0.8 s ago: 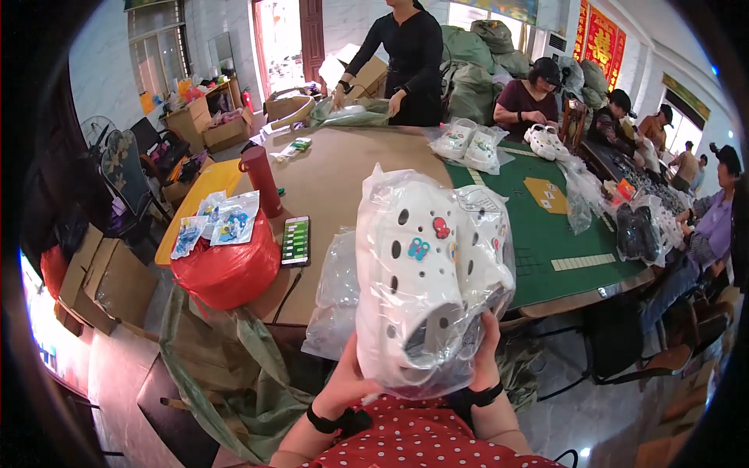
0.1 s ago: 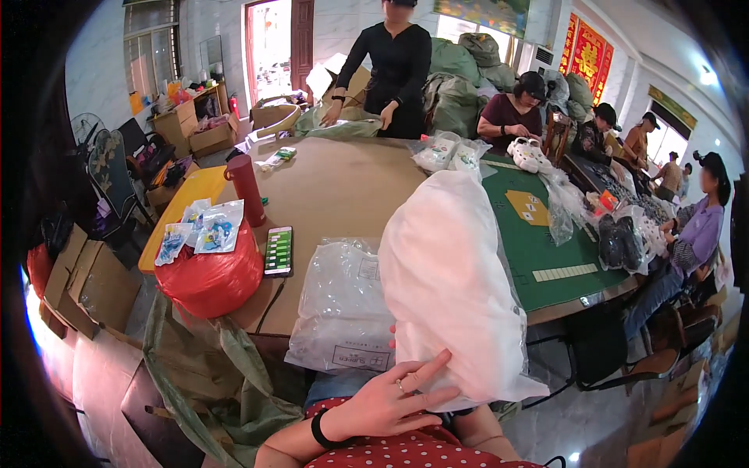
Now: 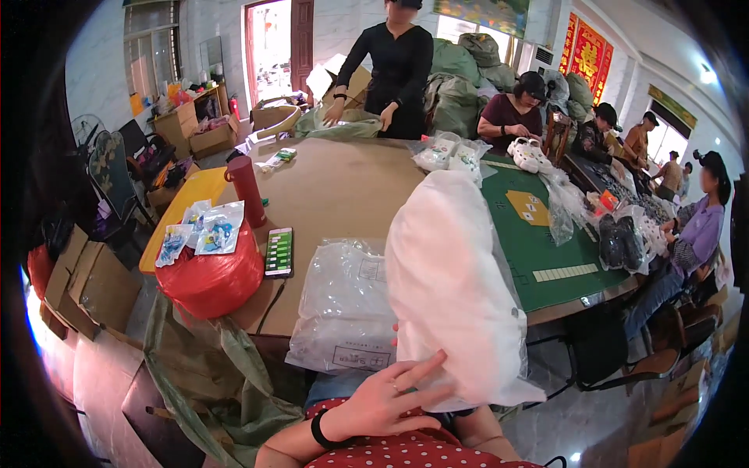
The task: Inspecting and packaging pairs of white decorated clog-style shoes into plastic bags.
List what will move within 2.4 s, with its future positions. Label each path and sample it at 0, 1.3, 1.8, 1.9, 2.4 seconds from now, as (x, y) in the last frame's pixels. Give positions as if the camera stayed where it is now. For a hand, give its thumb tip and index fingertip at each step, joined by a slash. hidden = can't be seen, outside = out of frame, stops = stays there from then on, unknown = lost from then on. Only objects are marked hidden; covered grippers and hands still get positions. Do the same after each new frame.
bagged pair of white clogs: (456, 290) (380, 300) (382, 297) (379, 295) (379, 291)
left hand: (433, 426)/(445, 384) (335, 322)/(333, 309) (368, 368)/(344, 317) (367, 369)/(349, 321) (362, 354)/(346, 315)
right hand: (440, 336)/(425, 328) (419, 310)/(442, 288) (398, 356)/(424, 295) (399, 357)/(424, 295) (405, 336)/(426, 298)

